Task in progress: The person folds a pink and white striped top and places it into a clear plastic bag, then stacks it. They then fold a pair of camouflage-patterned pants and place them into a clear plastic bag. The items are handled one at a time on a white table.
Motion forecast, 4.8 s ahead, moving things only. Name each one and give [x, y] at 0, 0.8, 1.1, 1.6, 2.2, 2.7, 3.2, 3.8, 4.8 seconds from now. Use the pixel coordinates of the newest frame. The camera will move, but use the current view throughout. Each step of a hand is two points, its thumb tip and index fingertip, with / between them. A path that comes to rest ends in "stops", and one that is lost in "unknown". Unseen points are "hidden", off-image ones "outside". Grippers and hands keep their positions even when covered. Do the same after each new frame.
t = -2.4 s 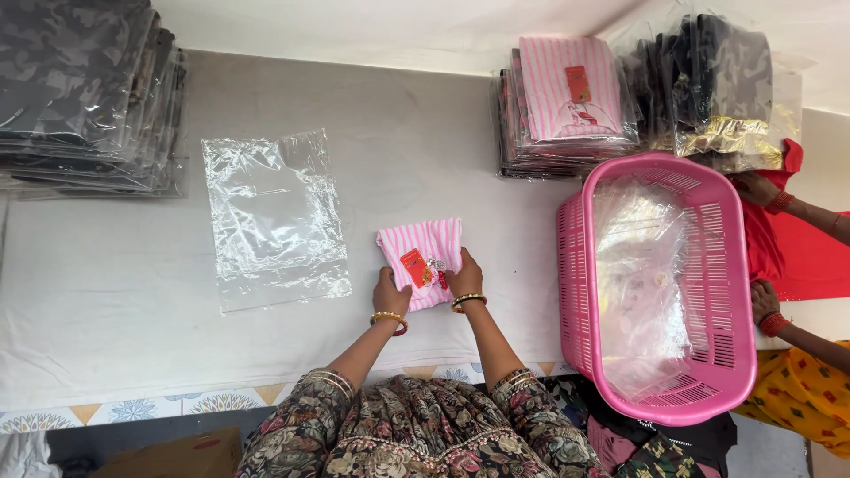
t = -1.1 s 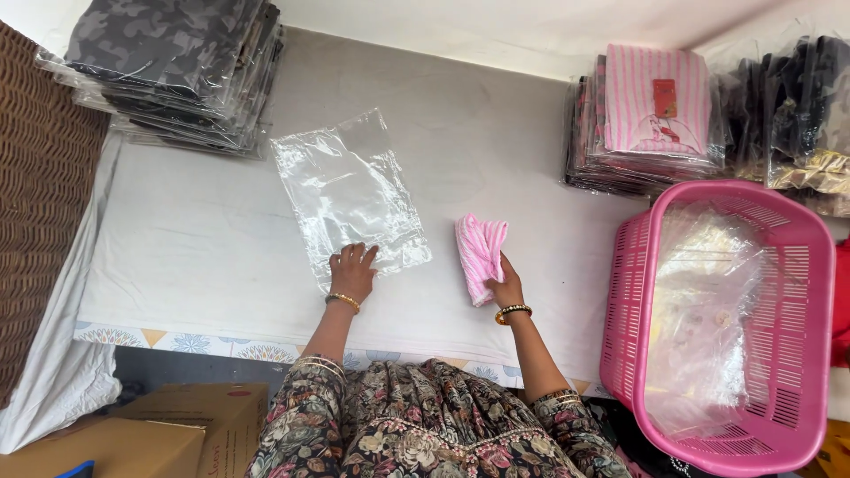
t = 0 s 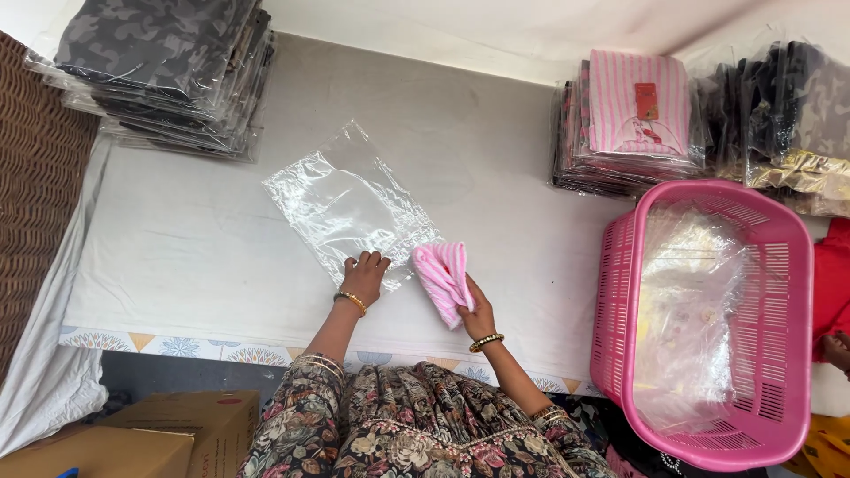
pink and white striped top: [444, 280] [453, 274] [422, 272] [424, 291] [423, 275] [397, 287] [412, 284] [405, 273] [396, 262]
clear plastic bag: [353, 207] [335, 208] [345, 210] [353, 221] [329, 230] [308, 231] [336, 221] [337, 216] [367, 228]
left hand: [373, 280]/[387, 262] [388, 274]/[389, 268] [387, 271]/[408, 240] [395, 288]/[426, 256] [381, 278]/[385, 251] [364, 270]/[383, 260] [386, 288]/[410, 266] [406, 289]/[425, 267] [429, 311]/[460, 297]
right hand: [457, 306]/[464, 272] [464, 302]/[475, 269] [446, 306]/[443, 277] [445, 310]/[423, 283] [445, 305]/[444, 277] [431, 308]/[409, 284] [435, 306]/[422, 274] [434, 305]/[424, 276] [430, 286]/[434, 253]

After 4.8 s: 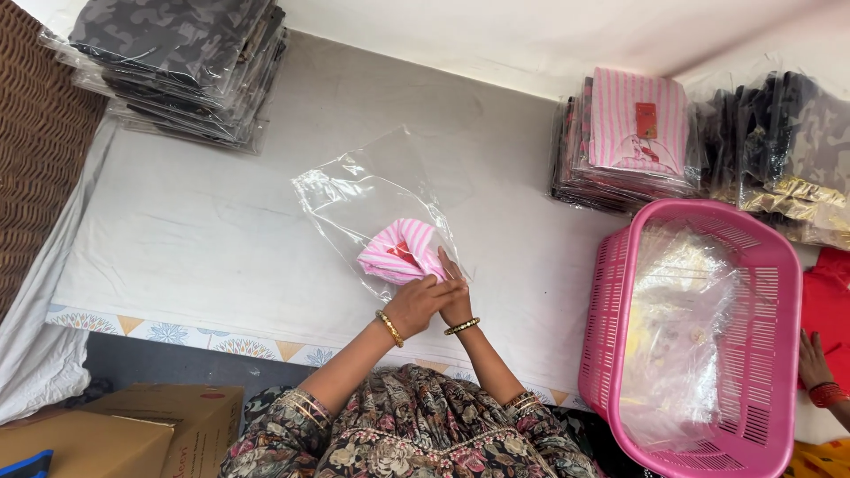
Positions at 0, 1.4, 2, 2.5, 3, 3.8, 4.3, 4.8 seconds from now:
pink and white striped top: [402, 254] [407, 266] [396, 238] [393, 238] [386, 212] [382, 192] [381, 196] [382, 199]
left hand: [431, 303]/[463, 291] [404, 326]/[407, 293] [396, 358]/[402, 327] [398, 355]/[403, 326] [403, 360]/[410, 330] [391, 352]/[411, 334] [390, 237]/[382, 205] [378, 198]/[364, 168]
right hand: [434, 281]/[440, 248] [394, 327]/[383, 299] [379, 297]/[368, 262] [390, 260]/[399, 220] [366, 254]/[366, 221] [372, 236]/[369, 205] [511, 263]/[507, 253] [391, 197]/[388, 167]

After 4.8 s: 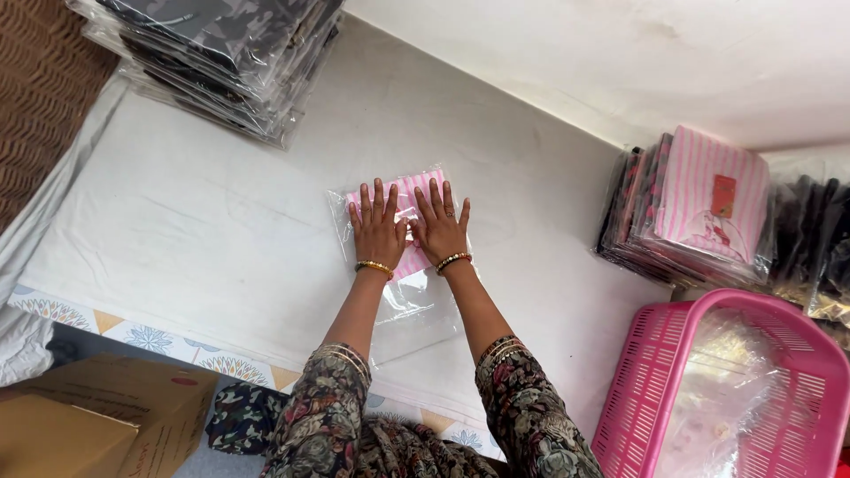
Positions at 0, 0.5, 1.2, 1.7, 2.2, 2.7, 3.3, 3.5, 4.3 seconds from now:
pink and white striped top: [405, 220] [403, 214] [417, 234] [439, 311] [434, 329] [461, 339] [650, 277] [797, 210] [735, 190]
clear plastic bag: [405, 250] [402, 240] [416, 261] [433, 314] [429, 331] [454, 341] [650, 283] [787, 213] [730, 192]
left hand: [401, 218]/[393, 183] [399, 221]/[388, 184] [360, 268]/[362, 270] [358, 296]/[346, 295] [367, 319]/[356, 303] [391, 318]/[389, 310] [510, 286]/[503, 257] [523, 281]/[514, 256] [465, 315]/[462, 301]
right hand: [415, 219]/[418, 186] [415, 219]/[423, 187] [470, 243]/[472, 250] [478, 285]/[489, 297] [469, 314]/[471, 307] [488, 328]/[501, 326] [598, 291]/[607, 291] [727, 240]/[728, 254] [744, 273]/[733, 267]

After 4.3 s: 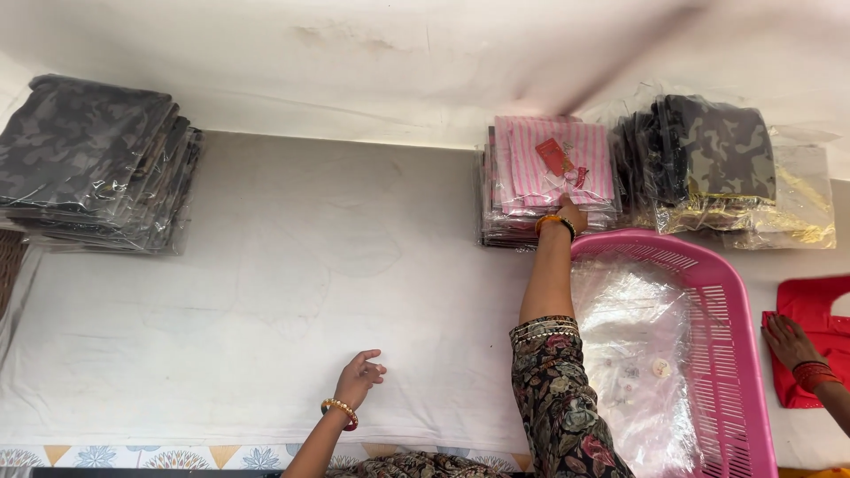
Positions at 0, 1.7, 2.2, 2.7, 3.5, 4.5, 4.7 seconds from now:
green camouflage pants: hidden hidden hidden hidden [351, 246] [335, 319] [332, 330]
right hand: [635, 227]/[626, 225] [380, 397]/[384, 366] [376, 401]/[383, 374] [370, 400]/[373, 378] [392, 350]/[410, 316] [377, 364]/[381, 354] [385, 327]/[393, 303]

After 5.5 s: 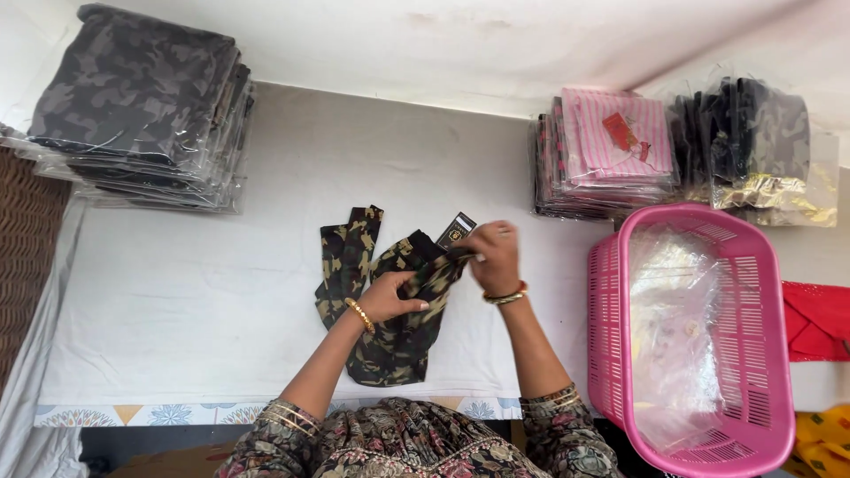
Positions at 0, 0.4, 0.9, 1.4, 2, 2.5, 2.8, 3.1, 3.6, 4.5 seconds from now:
green camouflage pants: [394, 303] [494, 240] [391, 261] [386, 261] [377, 269] [364, 256] [411, 127] [439, 199] [387, 276] [376, 279]
left hand: [427, 307]/[428, 284] [330, 263]/[338, 249] [368, 305]/[364, 279] [435, 348]/[425, 304] [418, 295]/[433, 274] [348, 256]/[322, 212] [249, 7]/[249, 18] [330, 147]/[327, 111] [240, 346]/[268, 327] [255, 289]/[252, 271]
right hand: [472, 249]/[458, 244] [652, 254]/[656, 258] [452, 280]/[456, 265] [450, 284]/[450, 274] [401, 294]/[409, 264] [416, 258]/[416, 250] [585, 167]/[588, 155] [661, 234]/[688, 214] [472, 333]/[458, 322] [527, 311]/[529, 300]

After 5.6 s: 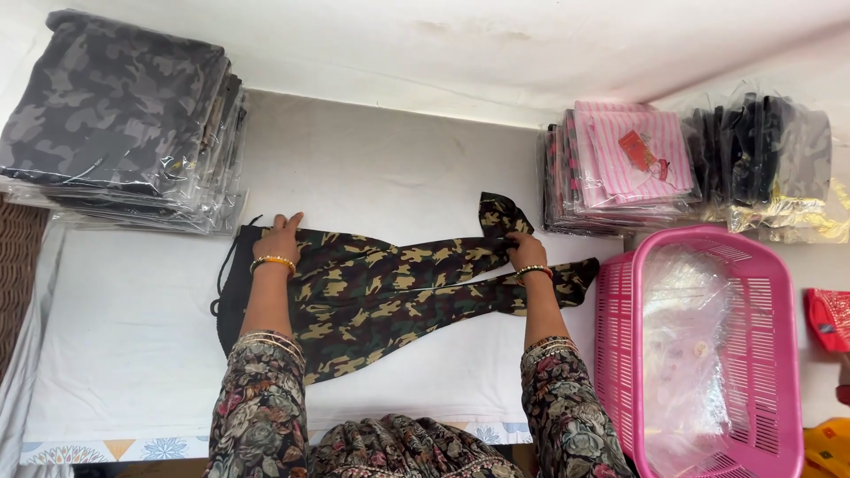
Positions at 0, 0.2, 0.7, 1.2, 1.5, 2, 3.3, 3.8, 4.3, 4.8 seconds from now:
green camouflage pants: [385, 289] [390, 283] [393, 301] [396, 312] [393, 311] [397, 310] [402, 289] [394, 294] [391, 314] [395, 312]
left hand: [290, 245]/[298, 212] [272, 227]/[280, 221] [264, 278]/[263, 270] [265, 380]/[265, 369] [258, 351]/[250, 362] [257, 351]/[253, 351] [241, 315]/[244, 322] [225, 318]/[228, 326] [217, 350]/[205, 355] [246, 318]/[225, 311]
right hand: [510, 251]/[508, 234] [543, 237]/[538, 229] [544, 284]/[548, 277] [536, 312]/[537, 304] [540, 297]/[547, 295] [531, 300]/[544, 293] [565, 306]/[577, 306] [559, 300]/[569, 293] [495, 293]/[499, 281] [465, 281]/[467, 270]

